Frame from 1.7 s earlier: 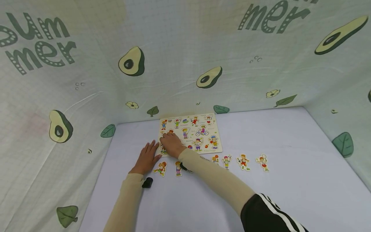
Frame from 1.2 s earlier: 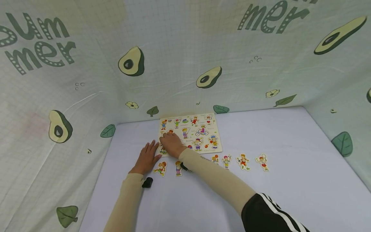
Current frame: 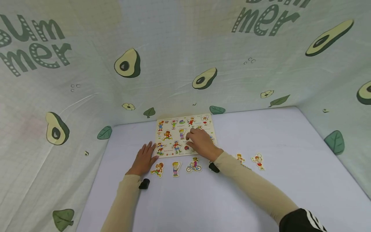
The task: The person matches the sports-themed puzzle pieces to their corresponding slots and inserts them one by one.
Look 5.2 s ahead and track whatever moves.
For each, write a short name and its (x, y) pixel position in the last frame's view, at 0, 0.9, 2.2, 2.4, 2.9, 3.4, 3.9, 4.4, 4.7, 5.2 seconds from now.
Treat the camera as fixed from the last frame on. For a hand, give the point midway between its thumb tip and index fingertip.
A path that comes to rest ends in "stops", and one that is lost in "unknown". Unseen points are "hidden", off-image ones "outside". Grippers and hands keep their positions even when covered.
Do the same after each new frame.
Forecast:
red-skirted girl puzzle piece: (259, 161) (259, 161) (259, 161) (259, 161) (259, 161) (253, 154) (243, 143) (232, 136) (226, 133) (218, 129)
right hand: (187, 143) (233, 149) (261, 166) (262, 165) (262, 165) (256, 154) (245, 144) (234, 137) (229, 133) (219, 130)

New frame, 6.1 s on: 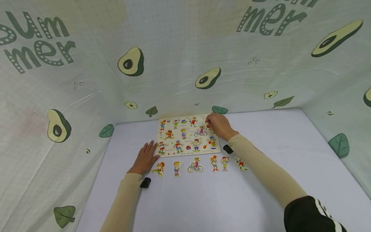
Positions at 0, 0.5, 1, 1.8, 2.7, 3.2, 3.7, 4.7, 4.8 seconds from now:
right hand: (208, 125) (209, 121) (213, 119) (209, 119) (212, 119) (222, 128) (231, 142) (244, 164) (244, 165)

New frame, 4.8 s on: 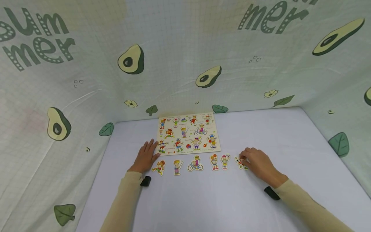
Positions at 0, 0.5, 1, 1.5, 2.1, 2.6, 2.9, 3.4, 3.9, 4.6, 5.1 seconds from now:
soccer player puzzle piece: (241, 162) (242, 161) (241, 160) (239, 158) (231, 149) (222, 141) (216, 137) (210, 132) (203, 126) (195, 123) (193, 121)
right hand: (244, 164) (244, 164) (244, 162) (242, 159) (233, 149) (224, 141) (218, 135) (211, 131) (203, 125) (195, 121) (194, 119)

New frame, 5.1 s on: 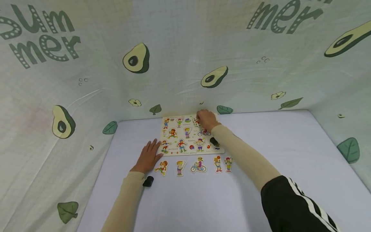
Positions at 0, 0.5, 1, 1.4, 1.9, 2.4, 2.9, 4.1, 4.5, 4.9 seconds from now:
right hand: (198, 120) (198, 119) (199, 120) (205, 128) (216, 142) (227, 156) (230, 166) (231, 165) (230, 162) (229, 159)

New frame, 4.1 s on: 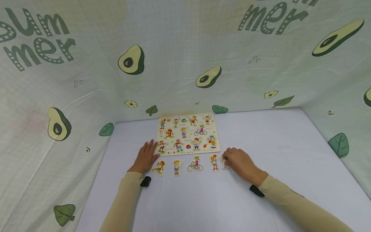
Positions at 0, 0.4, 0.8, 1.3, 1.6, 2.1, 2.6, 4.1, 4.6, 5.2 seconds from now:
green-shirted badminton player puzzle piece: (225, 161) (224, 159) (222, 156) (219, 150) (217, 147) (211, 144) (199, 138) (177, 125) stops
right hand: (227, 163) (226, 160) (225, 157) (221, 151) (218, 148) (211, 145) (199, 139) (177, 125) stops

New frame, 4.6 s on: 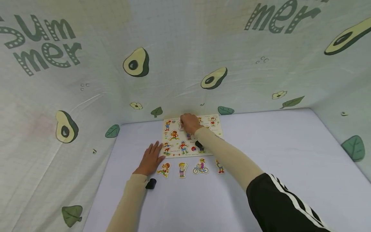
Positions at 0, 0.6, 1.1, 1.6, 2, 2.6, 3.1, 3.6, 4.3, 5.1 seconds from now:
right hand: (182, 125) (181, 124) (181, 124) (182, 123) (187, 125) (199, 138) (213, 152) (222, 165) (223, 171) (222, 169)

